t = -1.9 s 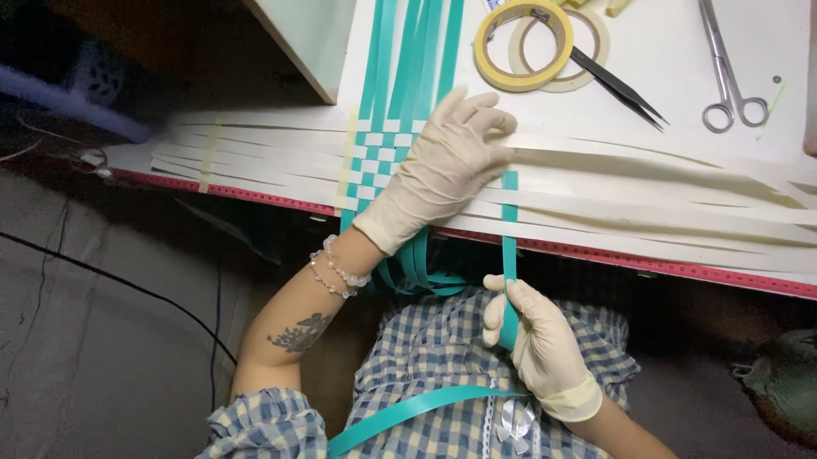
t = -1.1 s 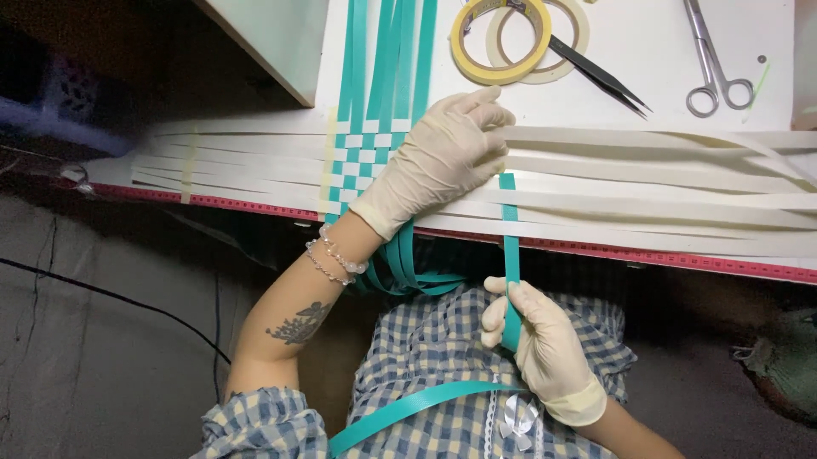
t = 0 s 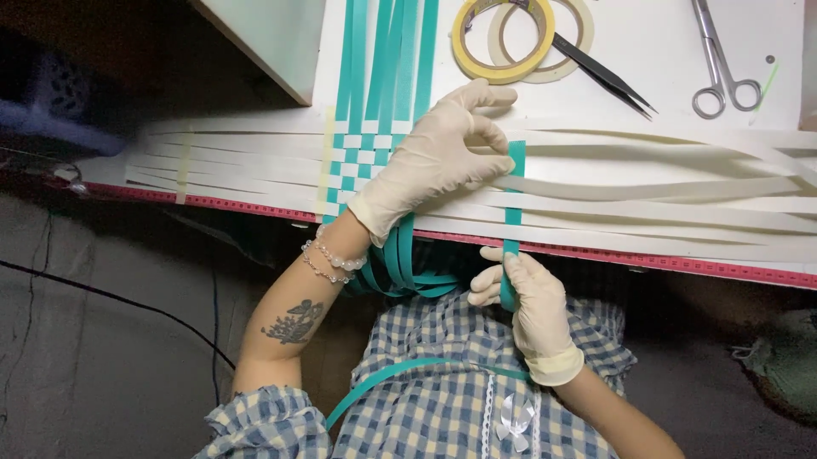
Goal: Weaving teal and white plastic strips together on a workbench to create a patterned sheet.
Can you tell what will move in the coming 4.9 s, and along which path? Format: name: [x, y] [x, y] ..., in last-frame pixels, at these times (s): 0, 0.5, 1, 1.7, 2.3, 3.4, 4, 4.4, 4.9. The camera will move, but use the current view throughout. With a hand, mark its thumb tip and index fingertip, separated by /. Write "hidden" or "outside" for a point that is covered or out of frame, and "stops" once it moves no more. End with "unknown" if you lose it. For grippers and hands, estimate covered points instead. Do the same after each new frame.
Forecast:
teal plastic strip: [509, 288] [501, 292] [497, 292] [488, 290] [479, 277] [493, 287] [511, 298] [512, 296] [511, 268]
left hand: [505, 165]/[502, 165] [487, 142]/[493, 111] [490, 113]/[498, 105] [525, 119]/[483, 116] [516, 115]/[482, 107] [508, 114]/[486, 113] [514, 88]/[504, 107] [536, 130]/[499, 105] [532, 130]/[497, 103]
right hand: [513, 255]/[483, 252] [509, 258]/[477, 254] [503, 249]/[474, 245] [500, 230]/[461, 243] [495, 226]/[449, 261] [501, 248]/[460, 265] [523, 250]/[479, 261] [521, 234]/[483, 242] [531, 235]/[482, 230]

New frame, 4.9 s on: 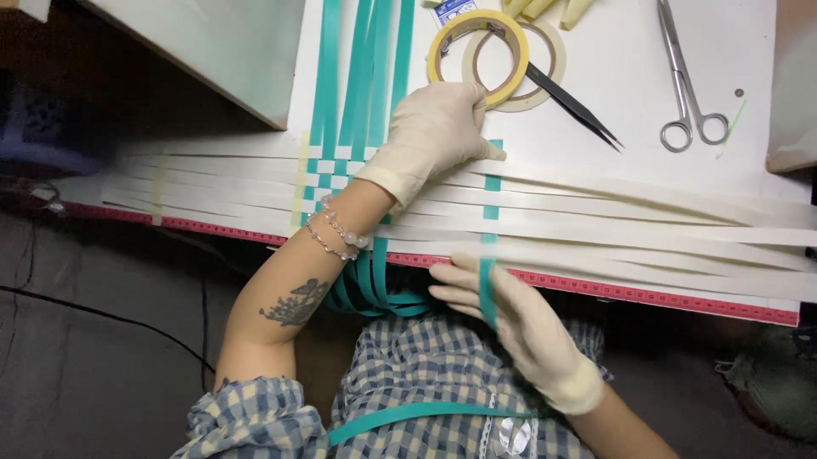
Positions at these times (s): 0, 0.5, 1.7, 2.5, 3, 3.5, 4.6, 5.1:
teal plastic strip: [486, 291] [521, 284] [439, 244] [468, 248] stops
yellow tape roll: [477, 60] [477, 60] [502, 26] [539, 65] stops
silver tape roll: hidden hidden outside outside outside outside outside [513, 30]
left hand: [504, 159]/[469, 132] [455, 77]/[412, 67] [441, 150]/[440, 99] [441, 149]/[441, 100] [445, 149]/[445, 100] [448, 158]/[450, 105] stops
right hand: [497, 268]/[452, 259] [534, 342]/[523, 315] [498, 78]/[504, 53] [464, 44]/outside outside [146, 222]/[111, 163] outside [535, 41]/[532, 24]

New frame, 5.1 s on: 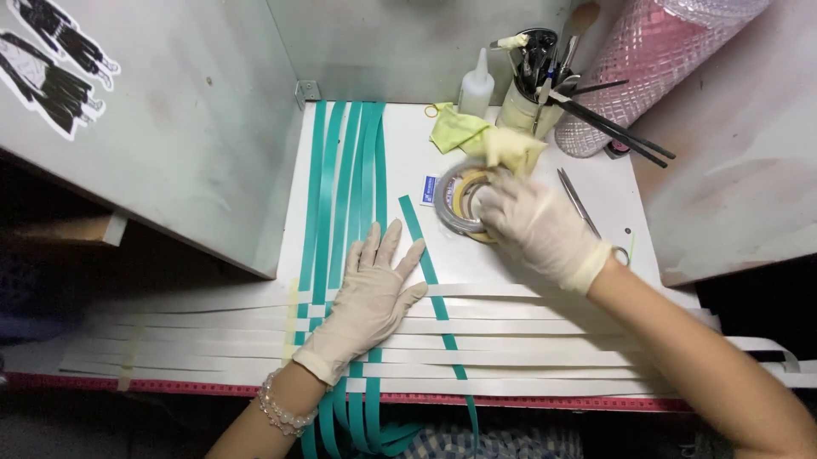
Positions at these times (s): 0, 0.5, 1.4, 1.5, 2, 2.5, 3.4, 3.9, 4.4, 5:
teal plastic strip: [460, 372] [460, 372] [447, 361] [448, 362] [410, 374] [402, 400] [409, 395] [399, 392] [394, 406] [401, 409]
yellow tape roll: [488, 207] [508, 205] [541, 207] stops
silver tape roll: [471, 198] [491, 197] [525, 201] stops
small blue and white packet: [431, 190] [448, 195] [475, 201] stops
left hand: [428, 288]/[423, 243] [429, 289]/[424, 244] [448, 241]/[417, 183] [451, 241]/[414, 175] [425, 219]/[402, 142] [424, 206]/[407, 133] [420, 454]/outside [406, 426]/[422, 425] [403, 431]/[419, 432] [411, 440]/outside
right hand: [487, 203]/[483, 192] [508, 248]/[488, 209] [503, 306]/[480, 269] [495, 330]/[467, 294] [498, 391]/[474, 365] [464, 411]/[444, 384] [421, 385]/[439, 310] [395, 381]/[424, 316] [380, 408]/[384, 283] [382, 412]/[385, 285]

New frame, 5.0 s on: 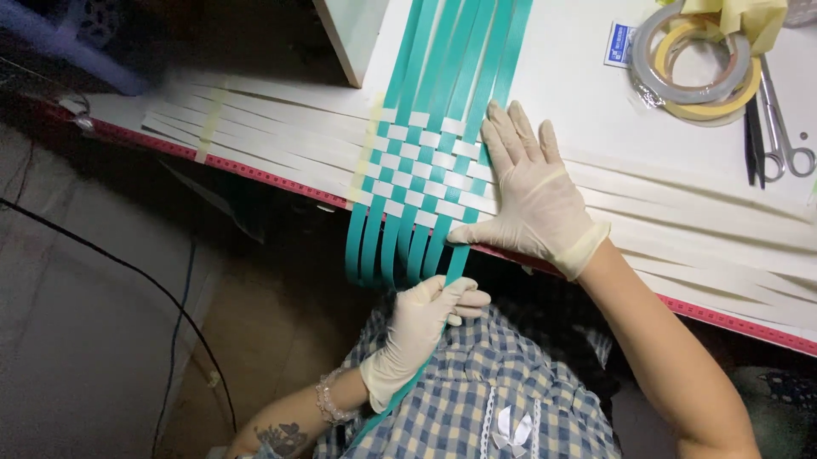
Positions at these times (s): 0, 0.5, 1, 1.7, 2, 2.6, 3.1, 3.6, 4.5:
teal plastic strip: [460, 255] [461, 247] [465, 247] [452, 248] [454, 231] stops
left hand: [469, 279]/[467, 298] [474, 292]/[522, 137] [466, 265]/[523, 121] [461, 258]/[512, 116] [464, 255]/[509, 115] [467, 262]/[513, 120] [461, 259]/[507, 117] [468, 234]/[501, 83] [461, 208]/[464, 113]
right hand: [447, 245]/[485, 115] [461, 230]/[524, 123] [474, 247]/[523, 144] [479, 247]/[521, 143] [488, 246]/[525, 147] [512, 255]/[543, 161] [508, 259]/[537, 166] [500, 232]/[547, 139] [443, 208]/[483, 130]

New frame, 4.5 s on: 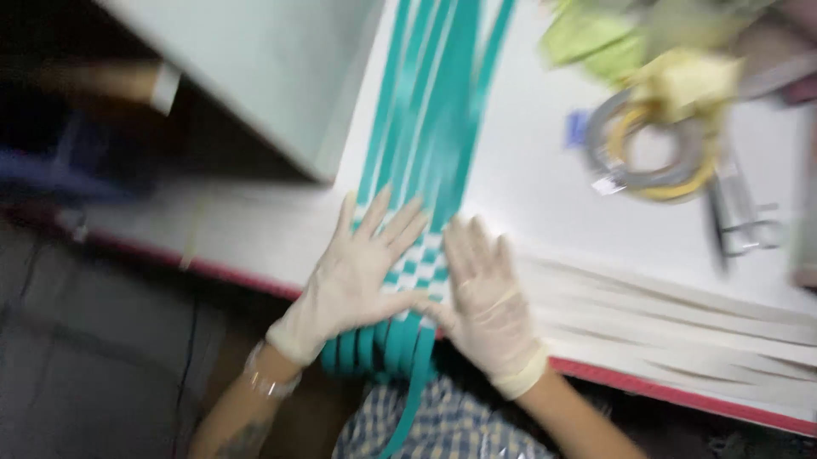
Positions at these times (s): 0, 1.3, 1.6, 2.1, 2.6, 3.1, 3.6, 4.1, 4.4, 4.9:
teal plastic strip: [426, 334] [426, 334] [426, 334] [426, 334] [426, 334] [426, 334] [414, 322] [418, 315] [413, 326] [401, 347]
left hand: [432, 302]/[427, 213] [404, 279]/[394, 211] [412, 279]/[401, 198] [424, 293]/[404, 206] [422, 360]/[394, 247] [423, 344]/[410, 286] [419, 349]/[408, 288] [420, 341]/[415, 289] [419, 332]/[417, 288] [417, 336]/[407, 287]
right hand: [414, 304]/[445, 230] [398, 291]/[444, 223] [396, 296]/[441, 228] [410, 290]/[440, 230] [421, 286]/[455, 228] [426, 298]/[445, 229] [431, 134]/[452, 84] [424, 155]/[442, 102] [416, 148]/[439, 94] [388, 284]/[420, 167]

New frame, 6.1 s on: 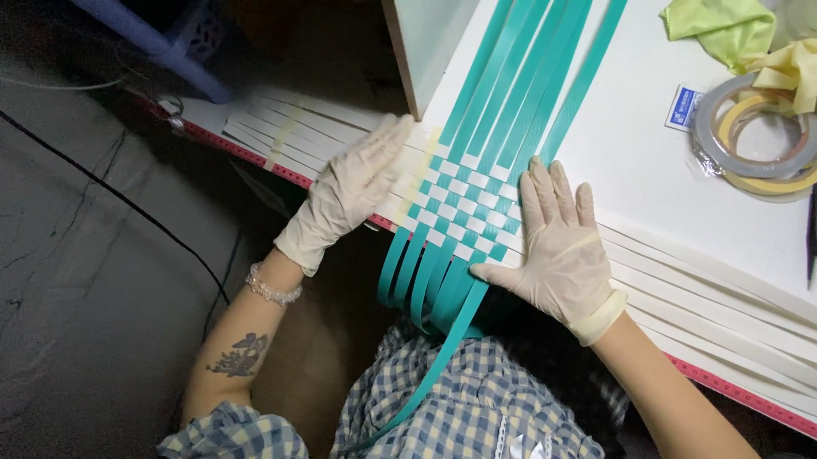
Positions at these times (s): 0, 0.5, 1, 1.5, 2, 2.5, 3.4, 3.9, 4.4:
left hand: [398, 173]/[406, 124] [413, 196]/[429, 141] [388, 228]/[398, 197] [444, 256]/[438, 188] [533, 280]/[537, 202] [507, 303]/[565, 181] [496, 297]/[548, 168] [490, 279]/[529, 143] [526, 200]/[523, 106]
right hand: [471, 274]/[522, 172] [473, 273]/[526, 171] [476, 291]/[522, 175] [470, 295]/[525, 174] [505, 315]/[562, 203] [515, 308]/[567, 215] [514, 308]/[564, 217] [511, 308]/[559, 219] [516, 302]/[565, 216]

